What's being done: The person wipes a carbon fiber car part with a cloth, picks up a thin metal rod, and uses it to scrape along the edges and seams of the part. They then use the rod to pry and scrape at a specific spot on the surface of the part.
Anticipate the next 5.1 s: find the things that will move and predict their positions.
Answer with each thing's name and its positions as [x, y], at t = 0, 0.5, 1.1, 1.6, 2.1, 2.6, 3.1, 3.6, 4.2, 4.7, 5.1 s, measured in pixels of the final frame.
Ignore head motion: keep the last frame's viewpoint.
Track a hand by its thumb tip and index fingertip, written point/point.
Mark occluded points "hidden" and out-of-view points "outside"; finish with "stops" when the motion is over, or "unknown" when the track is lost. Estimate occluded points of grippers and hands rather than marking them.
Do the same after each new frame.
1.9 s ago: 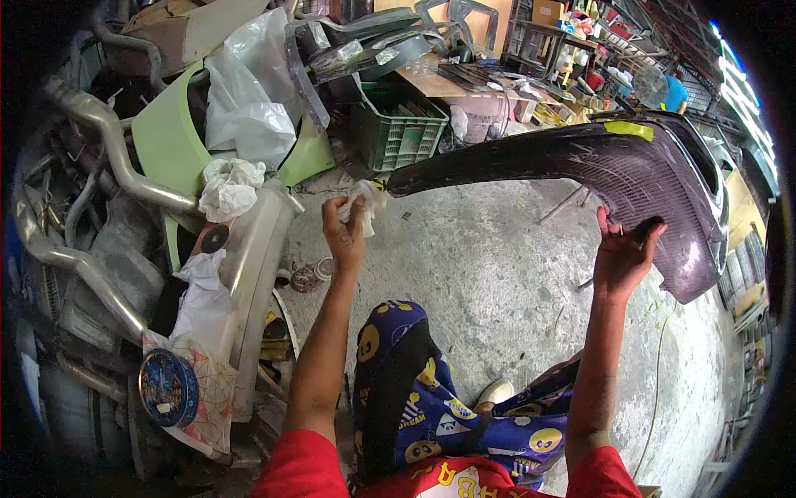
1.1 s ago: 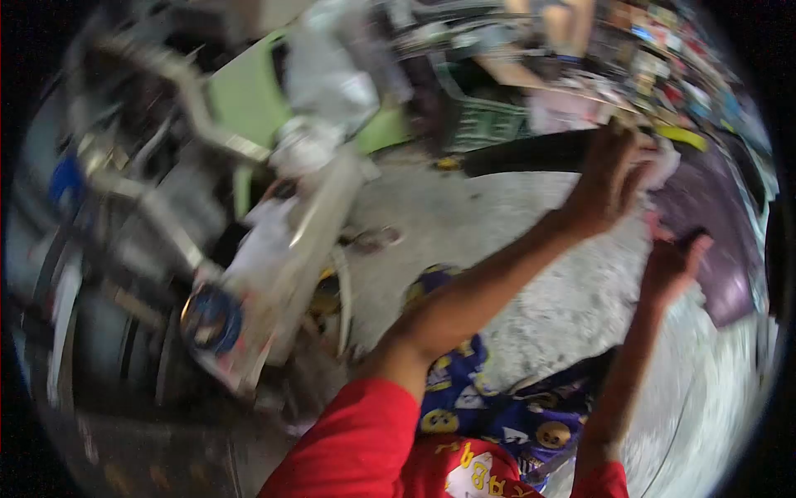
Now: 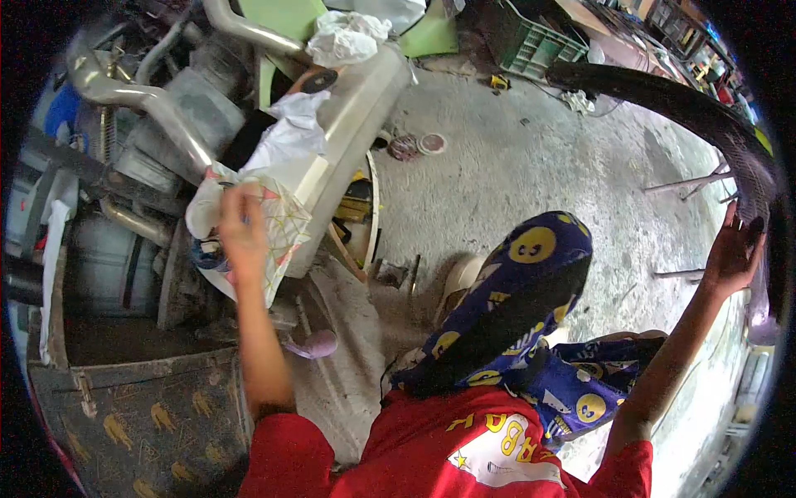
carbon fiber car part: [721, 131] [733, 140] [742, 166] [742, 166] [742, 166] [742, 166] [735, 152] [735, 152] [725, 153] [719, 155] [718, 155]
thin metal rod: [414, 276] [421, 259] [425, 233] [758, 208] [622, 183] [598, 183] [572, 93] [578, 62] [529, 56] [526, 66] [524, 72]
left hand: [254, 191]/[252, 186] [421, 269]/[416, 268] [420, 238]/[412, 235] [613, 105]/[610, 102] [618, 163]/[614, 165] [601, 183]/[593, 172] [537, 107]/[533, 106] [568, 67]/[563, 67] [531, 52]/[536, 51] [541, 56]/[542, 56] [557, 75]/[559, 70]
right hand: [761, 239]/[759, 211] [754, 230]/[751, 204] [731, 242]/[728, 210] [665, 231]/[655, 198] [676, 241]/[664, 230] [635, 190]/[630, 185] [601, 101]/[604, 96] [594, 94]/[599, 81] [588, 89]/[586, 83] [584, 93]/[585, 87] [571, 95]/[577, 83]

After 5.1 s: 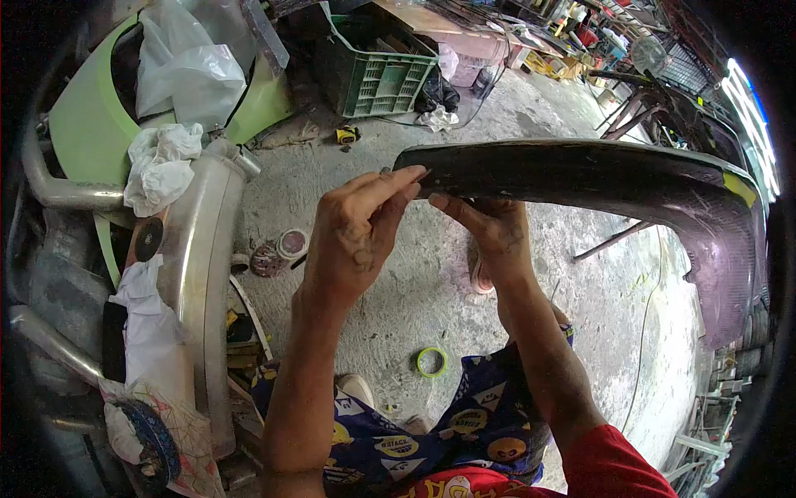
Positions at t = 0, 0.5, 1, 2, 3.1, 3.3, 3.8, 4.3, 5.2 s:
thin metal rod: [354, 224] [350, 222] [349, 227] [376, 215] [376, 223] [377, 222] [373, 224] [373, 224] [354, 219]
left hand: [412, 187]/[412, 169] [409, 194]/[414, 175] [408, 197]/[408, 177] [428, 198]/[417, 194] [419, 197]/[421, 203] [420, 196]/[421, 199] [418, 198]/[417, 196] [422, 204]/[418, 201] [420, 197]/[412, 184]

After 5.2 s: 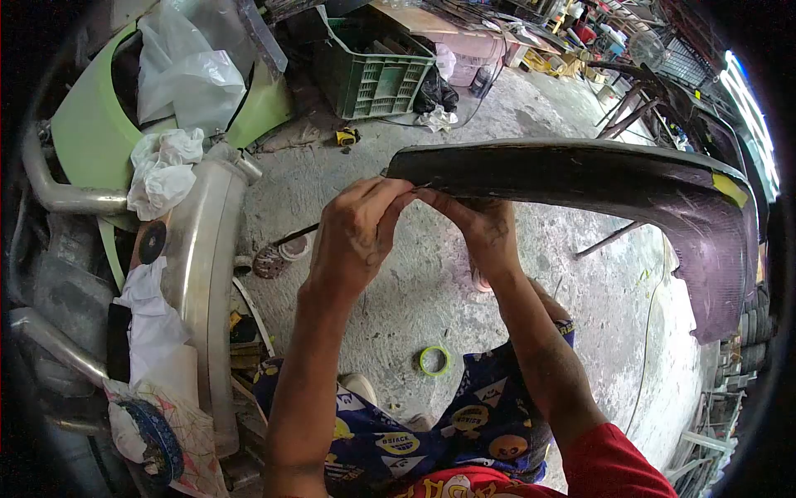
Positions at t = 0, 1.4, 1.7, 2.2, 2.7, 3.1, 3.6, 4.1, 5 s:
carbon fiber car part: [649, 182] [649, 182] [651, 182] [653, 183] [652, 179] [646, 181] [641, 177] [589, 172] [617, 173]
thin metal rod: [348, 215] [353, 237] [357, 236] [355, 233] [345, 228] [328, 236] [347, 235] [398, 247] [359, 215]
left hand: [411, 192]/[404, 181] [413, 194]/[405, 186] [412, 196]/[406, 188] [410, 195]/[406, 189] [404, 189]/[393, 190] [389, 202]/[373, 210] [378, 211]/[377, 212] [397, 212]/[402, 212] [386, 200]/[391, 192]
right hand: [429, 197]/[432, 177] [430, 195]/[433, 174] [432, 195]/[433, 174] [433, 196]/[433, 177] [441, 201]/[440, 179] [445, 204]/[444, 184] [413, 187]/[408, 173] [410, 182]/[401, 181] [402, 197]/[404, 181]

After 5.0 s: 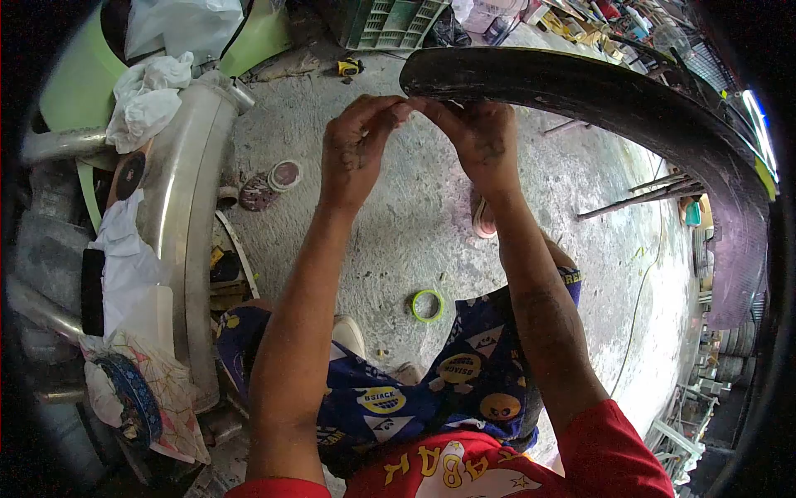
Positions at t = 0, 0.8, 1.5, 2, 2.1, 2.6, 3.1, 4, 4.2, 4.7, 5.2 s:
thin metal rod: [367, 122] [338, 114] [352, 121] [350, 122] [350, 122] [354, 112] [356, 114] [354, 116] [356, 115] [353, 116] [358, 120]
left hand: [403, 106]/[408, 100] [394, 103]/[394, 95] [401, 105]/[400, 106] [403, 106]/[396, 105] [402, 105]/[392, 105] [406, 106]/[395, 103] [408, 109]/[400, 103] stops
right hand: [423, 103]/[425, 87] [420, 110]/[427, 82] [420, 112]/[426, 83] [425, 110]/[433, 78] [426, 111]/[432, 80] [436, 119]/[437, 86] [431, 112]/[434, 81] stops

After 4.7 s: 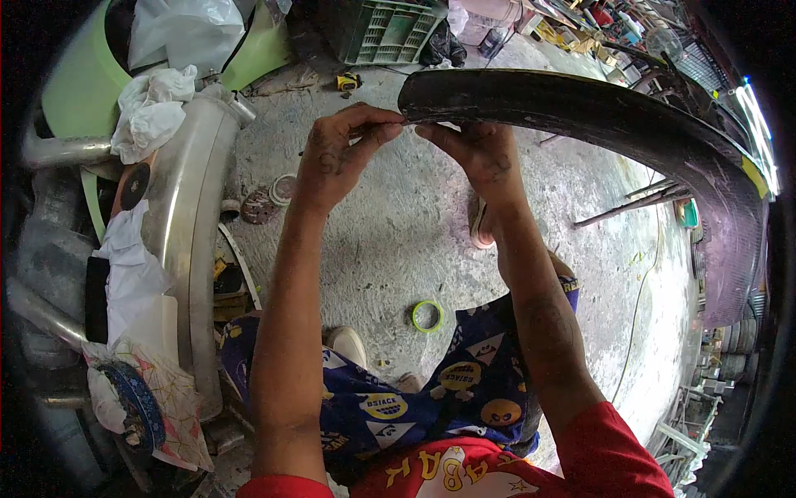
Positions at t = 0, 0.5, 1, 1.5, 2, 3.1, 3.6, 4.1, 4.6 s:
carbon fiber car part: [659, 131] [647, 130] [642, 128] [633, 122] [636, 122] [647, 126] [630, 118] [633, 120] [672, 141]

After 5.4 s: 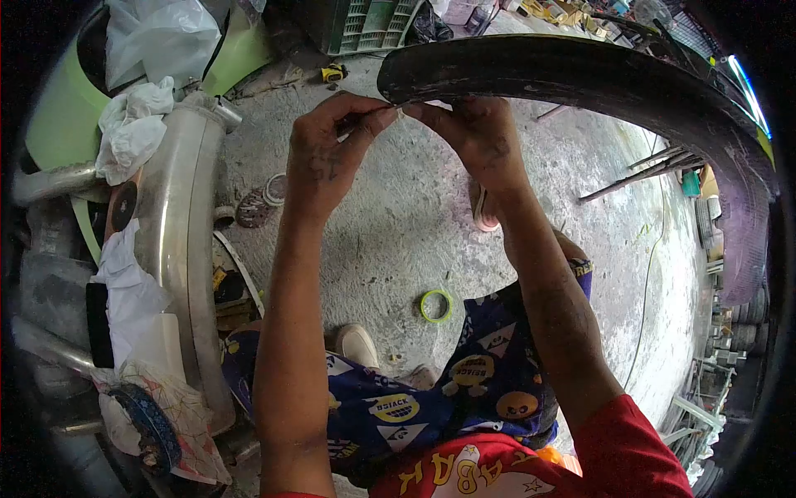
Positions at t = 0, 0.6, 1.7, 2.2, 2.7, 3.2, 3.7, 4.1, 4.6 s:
thin metal rod: [345, 128] [338, 135] [335, 133] [333, 129] [331, 128] [312, 121] [332, 128] [359, 131] [388, 131]
left hand: [392, 110]/[386, 110] [389, 114]/[382, 109] [388, 111]/[381, 107] [398, 109]/[390, 103] [398, 105]/[390, 99] [388, 102]/[384, 92] [405, 104]/[401, 92] [428, 106]/[423, 93] [450, 106]/[446, 92]
right hand: [418, 112]/[413, 88] [410, 111]/[410, 84] [418, 113]/[413, 87] [418, 110]/[415, 85] [416, 113]/[412, 90] [418, 113]/[415, 90] [426, 112]/[418, 88] [443, 115]/[429, 99] [443, 116]/[432, 102]

